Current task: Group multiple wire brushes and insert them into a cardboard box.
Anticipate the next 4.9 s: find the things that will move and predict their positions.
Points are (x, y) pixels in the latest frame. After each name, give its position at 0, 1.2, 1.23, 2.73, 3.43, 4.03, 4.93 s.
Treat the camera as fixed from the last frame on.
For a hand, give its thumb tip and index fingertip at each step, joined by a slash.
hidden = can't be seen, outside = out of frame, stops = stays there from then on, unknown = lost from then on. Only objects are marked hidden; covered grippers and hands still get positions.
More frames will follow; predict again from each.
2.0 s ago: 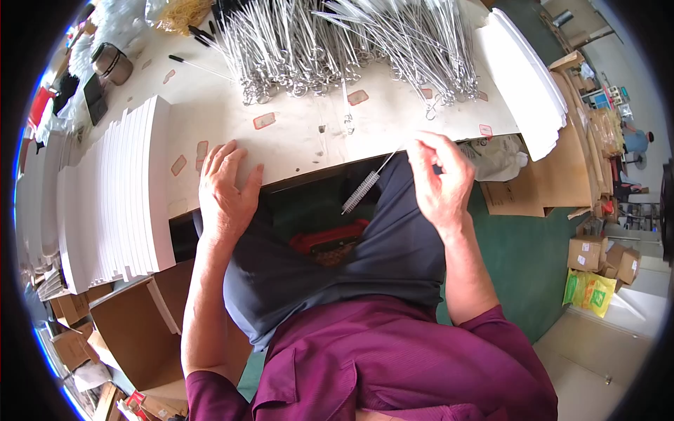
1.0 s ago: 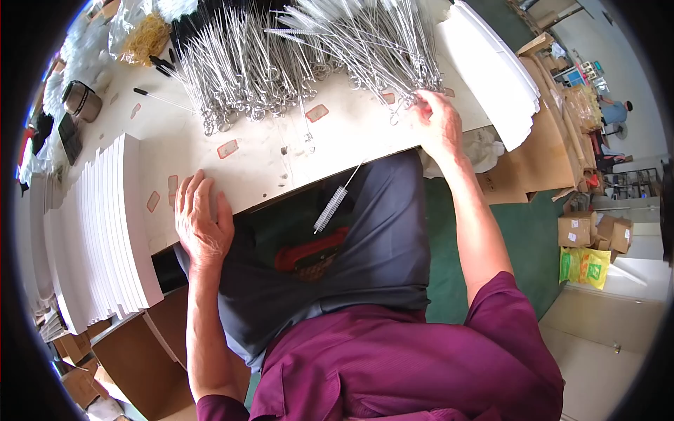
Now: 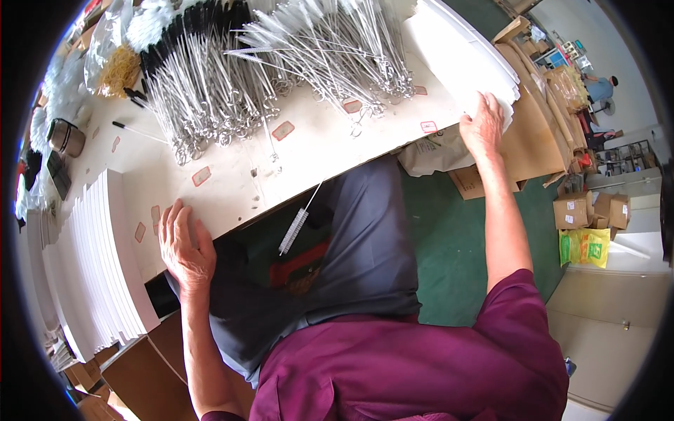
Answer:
long flat white cardboard box: (451, 65) (453, 68) (454, 68) (311, 97) (252, 183) (241, 196) (241, 258)
left hand: (194, 223)/(187, 206) (192, 222)/(185, 206) (192, 221)/(185, 205) (195, 222)/(187, 206) (169, 212)/(157, 199) (157, 221)/(144, 201) (263, 280)/(249, 235)
right hand: (466, 113)/(478, 91) (481, 126)/(492, 110) (481, 126)/(492, 110) (392, 166)/(400, 136) (348, 219)/(349, 185) (343, 226)/(342, 192) (322, 268)/(307, 237)

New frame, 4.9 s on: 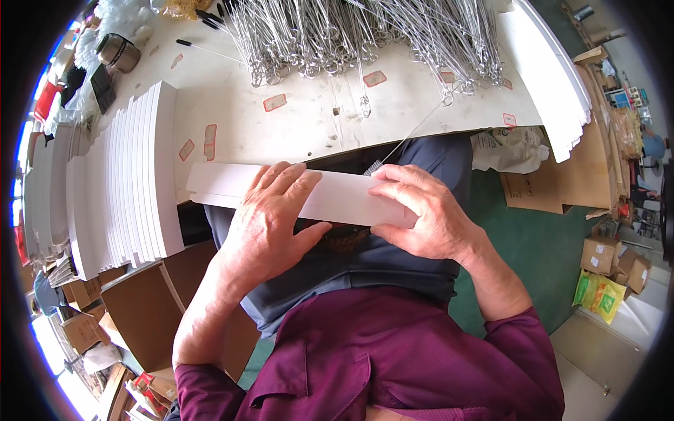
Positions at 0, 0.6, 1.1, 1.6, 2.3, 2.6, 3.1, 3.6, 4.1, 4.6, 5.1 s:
long flat white cardboard box: (307, 194) (298, 192) (295, 191) (295, 190) (294, 192) (294, 191) (293, 192) (293, 191) (286, 190) (286, 190) (282, 205)
right hand: (381, 228)/(377, 192) (374, 228)/(367, 192) (369, 226)/(361, 190) (365, 225)/(361, 190) (362, 225)/(359, 192) (362, 224)/(359, 191) (362, 224)/(358, 192) (362, 225)/(358, 192) (361, 226)/(354, 189) (359, 225)/(353, 188) (361, 234)/(351, 196)

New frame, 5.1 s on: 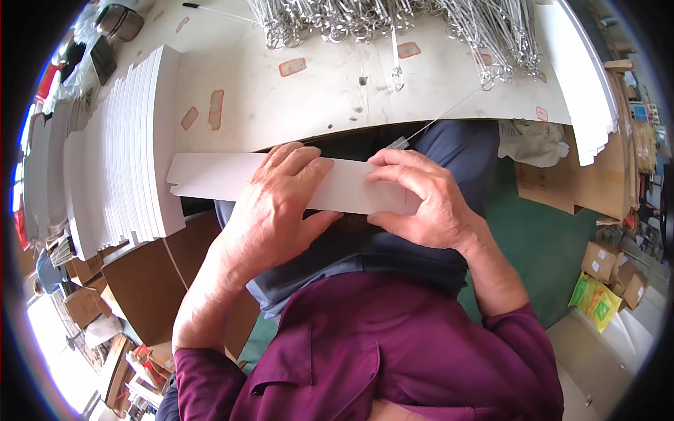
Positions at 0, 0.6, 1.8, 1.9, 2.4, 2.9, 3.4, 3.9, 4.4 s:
long flat white cardboard box: (295, 181) (304, 217) (290, 236) (291, 236) (295, 236) (296, 235) (303, 230) stops
left hand: (329, 212)/(327, 163) (338, 244)/(344, 188) (347, 239)/(344, 209) (347, 238)/(345, 210) (350, 247)/(346, 206) (351, 245)/(346, 206) (344, 242)/(340, 199) stops
right hand: (380, 217)/(373, 177) (390, 241)/(379, 201) (372, 245)/(360, 211) (373, 245)/(361, 212) (373, 244)/(363, 215) (371, 243)/(361, 209) (375, 225)/(376, 184) (381, 212)/(383, 183) (380, 208)/(382, 183)

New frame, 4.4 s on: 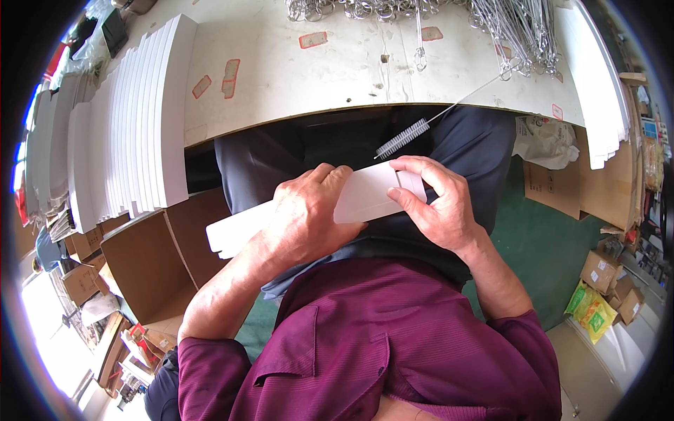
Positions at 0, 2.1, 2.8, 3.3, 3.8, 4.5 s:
long flat white cardboard box: (314, 207) (309, 212) (309, 214) (309, 215) (300, 218) (297, 215)
left hand: (353, 219)/(351, 174) (354, 213)/(348, 182) (351, 217)/(346, 181) (348, 223)/(342, 175) (347, 213)/(339, 172) (339, 212)/(334, 166)
right hand: (393, 190)/(397, 164) (391, 177)/(388, 165) (392, 181)/(388, 168) (389, 177)/(382, 158) (373, 181)/(371, 154) (375, 184)/(374, 156)

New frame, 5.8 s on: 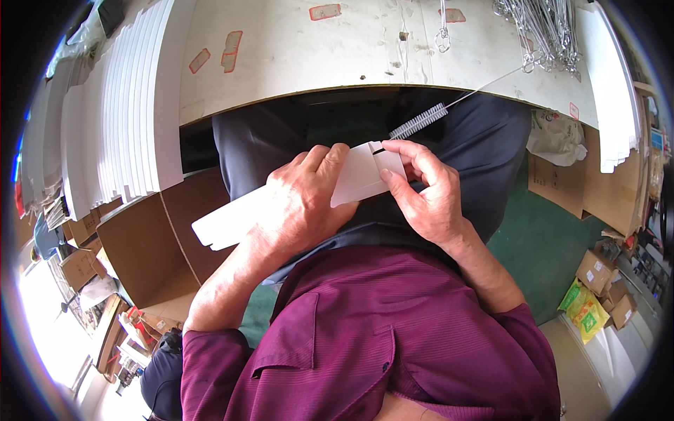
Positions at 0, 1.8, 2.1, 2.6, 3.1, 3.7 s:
left hand: (343, 195)/(343, 148) (355, 191)/(355, 145) (354, 192)/(356, 152) (352, 199)/(361, 154) (356, 203)/(368, 154) (351, 193)/(353, 144)
right hand: (384, 173)/(387, 145) (407, 159)/(397, 147) (407, 163)/(399, 149) (407, 165)/(396, 153) (408, 166)/(397, 162) (414, 166)/(422, 138)

